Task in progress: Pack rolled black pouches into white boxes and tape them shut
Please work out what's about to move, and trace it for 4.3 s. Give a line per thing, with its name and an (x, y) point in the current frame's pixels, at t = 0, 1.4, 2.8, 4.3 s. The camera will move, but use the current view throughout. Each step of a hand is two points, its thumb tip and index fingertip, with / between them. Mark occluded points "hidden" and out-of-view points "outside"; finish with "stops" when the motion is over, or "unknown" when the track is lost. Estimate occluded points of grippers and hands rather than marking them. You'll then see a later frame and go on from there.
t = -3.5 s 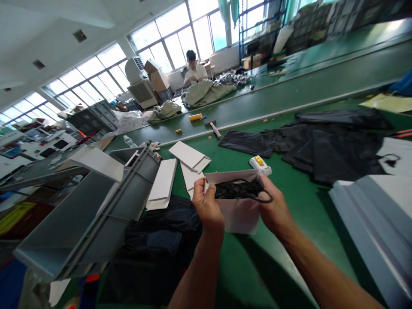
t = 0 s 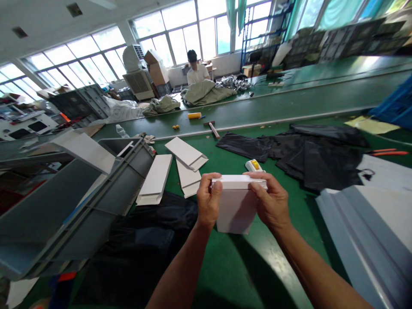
white cardboard box: (237, 204) (235, 187) (241, 186) (236, 188)
right hand: (251, 183)/(250, 177) (244, 174)/(243, 173) (260, 165)/(259, 168) (260, 181)/(264, 180)

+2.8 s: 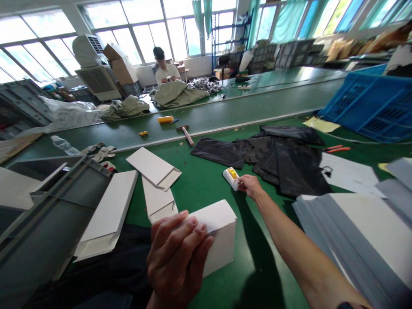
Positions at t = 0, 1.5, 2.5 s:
white cardboard box: (214, 239) (206, 252) (199, 308)
left hand: (203, 236)/(207, 230) (198, 227)/(201, 227) (195, 267)/(192, 254)
right hand: (237, 174)/(237, 177) (238, 193)/(243, 193) (200, 263)/(215, 277)

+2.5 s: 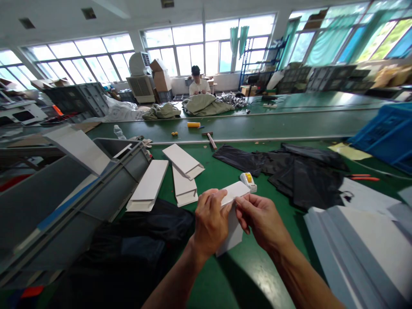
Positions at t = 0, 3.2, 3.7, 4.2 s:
left hand: (229, 204)/(230, 195) (237, 222)/(233, 217) (95, 207)/(97, 202) (183, 191)/(181, 187)

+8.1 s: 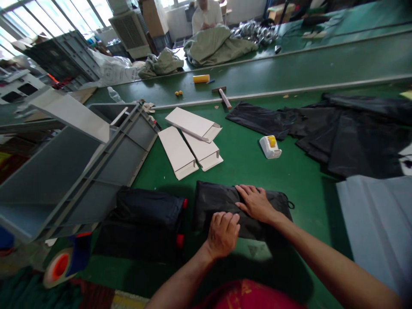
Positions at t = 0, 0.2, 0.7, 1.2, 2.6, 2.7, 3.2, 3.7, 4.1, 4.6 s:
black drawstring pouch: (241, 211) (243, 214) (244, 214) (242, 213) (239, 207) (239, 204) (245, 198) (255, 206) (263, 213) (280, 236)
white cardboard box: (204, 150) (204, 150) (204, 150) (204, 150) (204, 150) (204, 150) (204, 150) (204, 150) (204, 151) (222, 171)
left hand: (235, 224)/(236, 215) (222, 214)/(224, 217) (200, 227)/(209, 218) (199, 224)/(205, 223) (203, 206)/(203, 211) (204, 206)/(202, 211) (204, 203)/(202, 207) (199, 181)/(200, 179) (208, 163)/(208, 150) (241, 193)/(237, 176)
right hand: (238, 201)/(237, 188) (226, 198)/(228, 187) (231, 228)/(228, 211) (252, 232)/(245, 229) (274, 214)/(278, 221) (274, 210)/(280, 215) (227, 222)/(207, 202) (227, 210)/(215, 190) (240, 196)/(241, 178) (256, 209)/(263, 191)

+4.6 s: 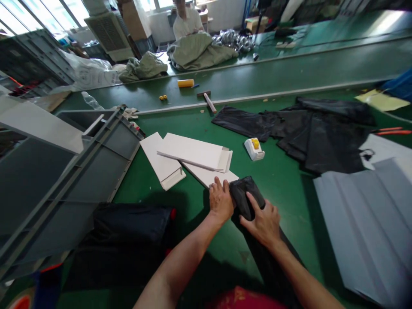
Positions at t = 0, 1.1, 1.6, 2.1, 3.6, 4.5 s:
black drawstring pouch: (267, 236) (273, 226) (272, 225) (271, 224) (273, 221) (261, 212)
white cardboard box: (209, 176) (208, 176) (208, 174) (204, 173) (204, 167) (202, 164)
left hand: (229, 197)/(224, 179) (243, 180)/(237, 182) (204, 157)/(202, 150) (197, 153)/(184, 144) (223, 190)/(226, 184) (218, 186)/(221, 178)
right hand: (244, 212)/(249, 193) (241, 222)/(233, 198) (241, 219)/(232, 197) (240, 218)/(233, 196) (240, 220)/(233, 196) (230, 215)/(228, 188)

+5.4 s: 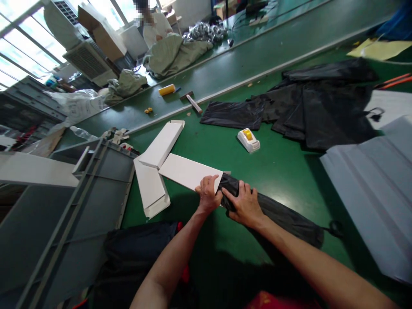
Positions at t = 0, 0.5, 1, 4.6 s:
black drawstring pouch: (267, 210) (265, 207) (257, 202) (226, 210)
white cardboard box: (190, 173) (194, 179) (192, 181) (240, 220)
left hand: (220, 193)/(219, 177) (173, 161)/(163, 165) (173, 165)/(162, 172) unknown
right hand: (232, 212)/(224, 189) (233, 208)/(221, 188) (225, 207)/(223, 187) (271, 187)/(271, 174)

